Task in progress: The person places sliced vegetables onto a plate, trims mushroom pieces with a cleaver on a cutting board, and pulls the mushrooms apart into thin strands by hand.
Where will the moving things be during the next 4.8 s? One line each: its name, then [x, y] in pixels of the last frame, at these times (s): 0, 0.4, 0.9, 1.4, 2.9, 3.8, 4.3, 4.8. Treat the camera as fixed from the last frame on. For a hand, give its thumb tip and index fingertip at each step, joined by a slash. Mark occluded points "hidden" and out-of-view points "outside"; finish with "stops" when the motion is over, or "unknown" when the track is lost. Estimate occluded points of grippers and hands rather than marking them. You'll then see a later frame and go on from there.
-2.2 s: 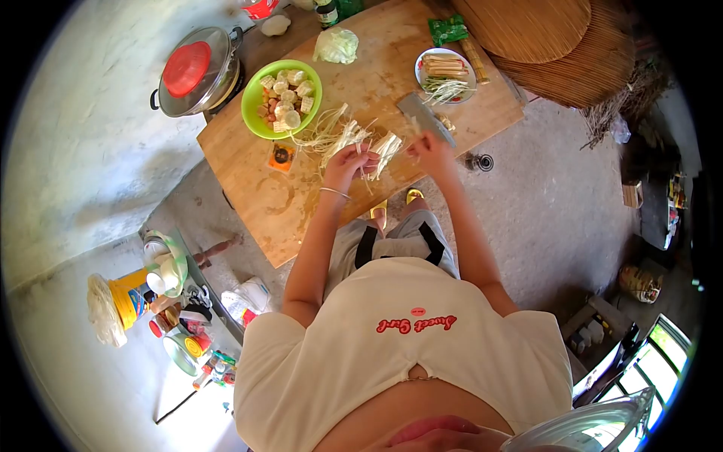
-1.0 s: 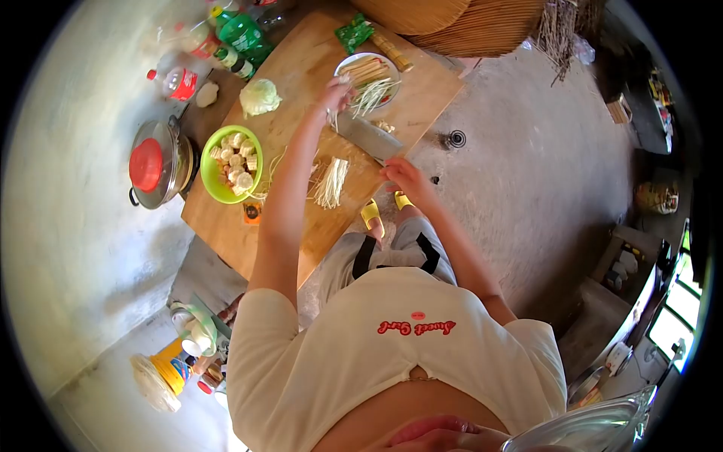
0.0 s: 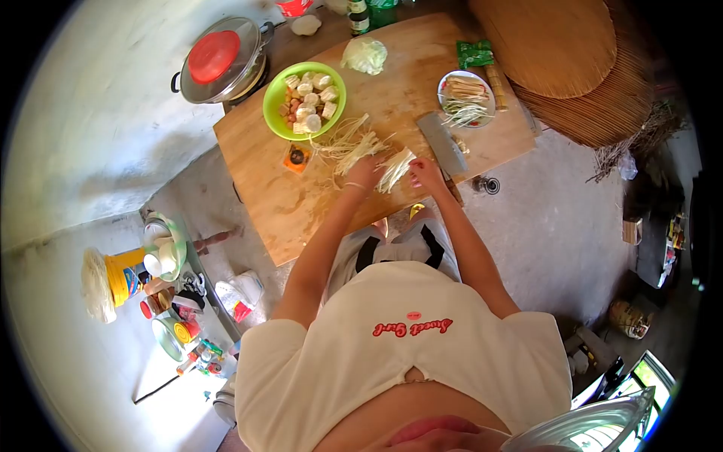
bunch of pale enoki mushrooms: hidden [389, 164] [384, 155] [379, 161] [375, 158] [373, 157] [378, 163] [369, 161]
left hand: [377, 167]/[373, 160] [397, 163]/[390, 150] [390, 151]/[385, 148] [372, 147]/[377, 144] [377, 155]/[381, 147] [372, 146]/[384, 146] [379, 154]/[387, 153] [368, 149]/[376, 148]
right hand: [405, 165]/[404, 165] [413, 164]/[412, 162] [428, 171]/[428, 168] [385, 164]/[386, 164] [383, 165]/[387, 164] [396, 157]/[391, 156] [391, 164]/[394, 164] [416, 150]/[410, 149]

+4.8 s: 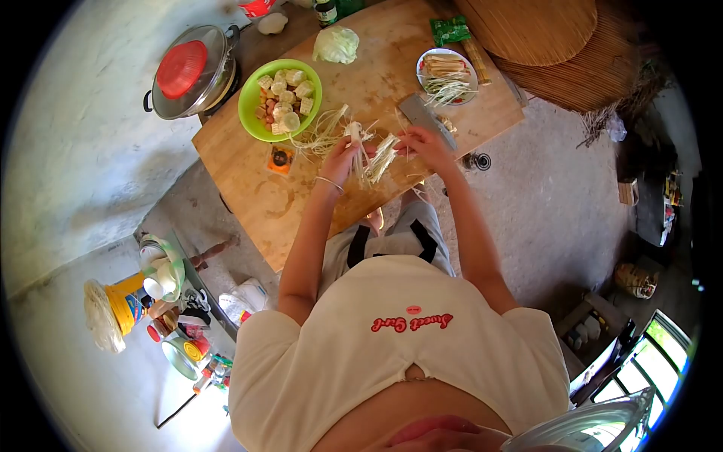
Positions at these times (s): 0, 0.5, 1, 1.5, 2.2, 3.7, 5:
bunch of pale enoki mushrooms: [358, 150] [367, 152] [379, 156] [371, 155] [362, 153] [357, 143] [351, 142]
left hand: [355, 138]/[363, 136] [363, 140]/[367, 140] [377, 148]/[380, 147] [365, 147]/[374, 144] [368, 145]/[370, 147] [351, 138]/[355, 135] [346, 140]/[347, 138]
right hand: [405, 133]/[399, 133] [398, 140]/[394, 142] [394, 150]/[390, 156] [404, 139]/[398, 146] [407, 134]/[398, 138] [366, 141]/[369, 146] [364, 149]/[367, 144]

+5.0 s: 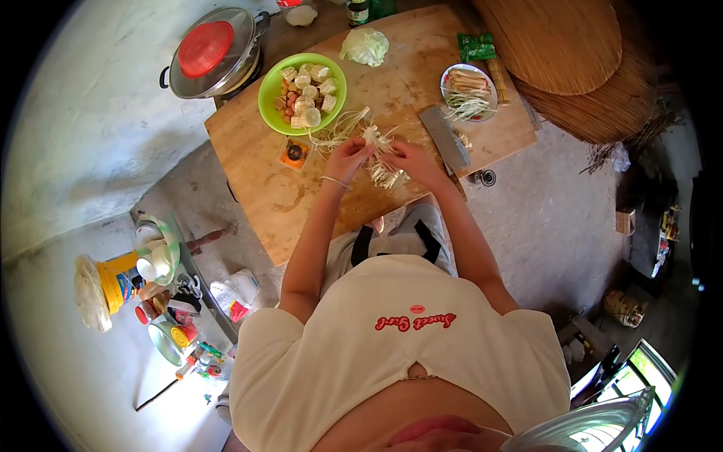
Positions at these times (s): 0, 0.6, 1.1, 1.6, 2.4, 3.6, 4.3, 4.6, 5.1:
bunch of pale enoki mushrooms: [374, 146] [376, 144] [367, 144] [377, 144] [379, 144] [378, 145] [371, 146] [382, 148] [429, 130]
right hand: [386, 155]/[389, 150] [387, 150]/[392, 150] [420, 130]/[419, 133] [384, 152]/[384, 147] [387, 143]/[382, 144] [388, 157]/[389, 150] [429, 132]/[424, 132] [385, 158]/[386, 150] [425, 130]/[424, 135]

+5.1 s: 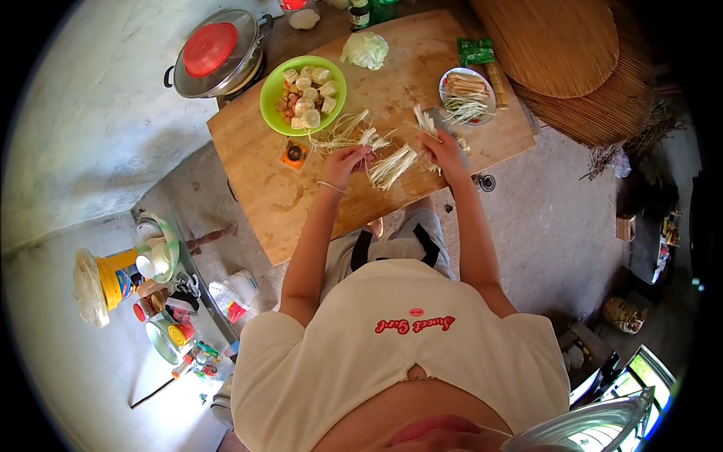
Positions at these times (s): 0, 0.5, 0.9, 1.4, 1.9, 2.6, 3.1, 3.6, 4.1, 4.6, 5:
bunch of pale enoki mushrooms: [427, 132] [393, 142] [412, 134] [433, 136] [394, 151] [475, 92] [471, 102] stops
bunch of pale enoki mushrooms: hidden hidden hidden hidden hidden hidden hidden [391, 159] [375, 142] [366, 141] [351, 146]
left hand: [361, 145]/[368, 145] [371, 152]/[380, 151] [354, 143]/[362, 138] [350, 143]/[352, 139] [405, 149]/[412, 147] [488, 94]/[479, 81] [409, 123]/[404, 113] [390, 156]/[386, 148] [379, 142]/[380, 135] [370, 140]/[374, 142] [354, 134]/[359, 139]
right hand: [422, 131]/[421, 136] [385, 145]/[382, 139] [404, 139]/[405, 141] [422, 131]/[419, 142] [395, 163]/[401, 149] [466, 160]/[454, 153] [467, 157]/[456, 156] [415, 162]/[412, 162] [387, 146]/[388, 138] [384, 147]/[383, 141] [432, 117]/[425, 120]

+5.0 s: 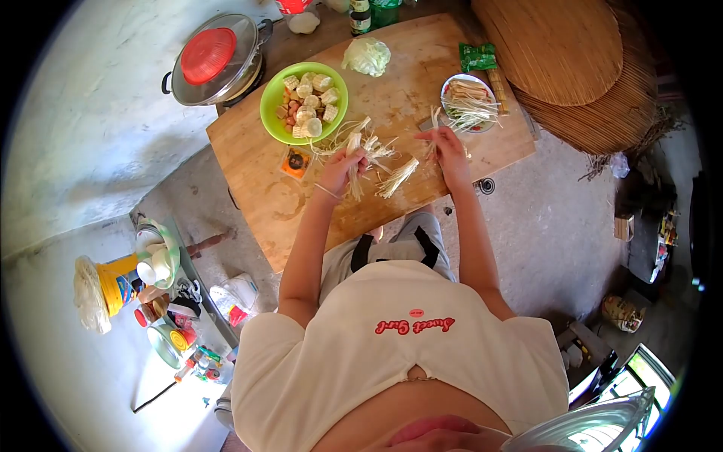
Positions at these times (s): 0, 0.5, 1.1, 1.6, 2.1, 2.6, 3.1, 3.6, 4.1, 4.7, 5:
bunch of pale enoki mushrooms: [355, 158] [360, 162] [375, 166] [372, 163] [376, 167] [368, 166] [371, 169] [360, 169] [370, 169] [360, 168] [373, 169]
left hand: [358, 147]/[363, 151] [363, 153]/[373, 155] [373, 155]/[384, 154] [375, 160]/[381, 155] [373, 157]/[384, 153] [366, 158]/[376, 154] [376, 163]/[377, 159] [361, 157]/[368, 155] [374, 165]/[377, 158] [363, 162]/[367, 154] [372, 163]/[376, 157]
right hand: [436, 130]/[429, 132] [396, 157]/[397, 161] [381, 166]/[387, 166] [395, 162]/[400, 166] [386, 169]/[388, 162] [421, 150]/[422, 154] [383, 176]/[388, 175] [440, 143]/[432, 147] [383, 178]/[387, 178] [432, 146]/[423, 154] [384, 174]/[386, 177]

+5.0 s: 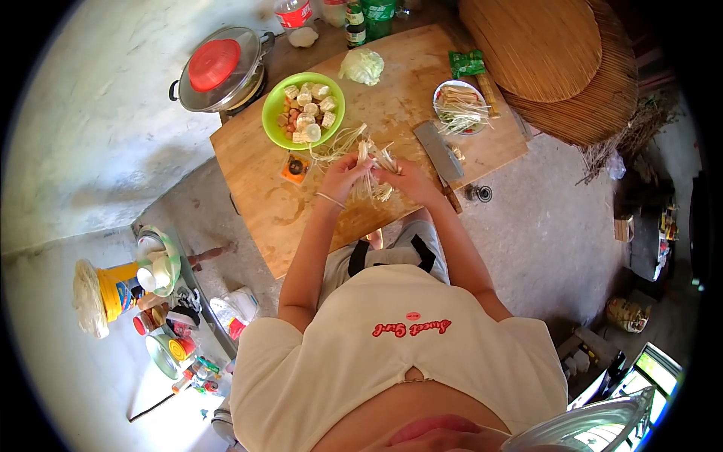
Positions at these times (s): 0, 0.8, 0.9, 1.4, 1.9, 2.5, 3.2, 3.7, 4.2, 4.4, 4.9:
right hand: [378, 168]/[380, 172] [375, 181]/[378, 173] [378, 178]/[379, 172] [385, 173]/[388, 177] [419, 144]/[414, 158] [382, 168]/[380, 173] [412, 147]/[403, 152] [422, 141]/[417, 148] [374, 171]/[378, 166] [376, 170]/[381, 168] [388, 156]/[383, 157]

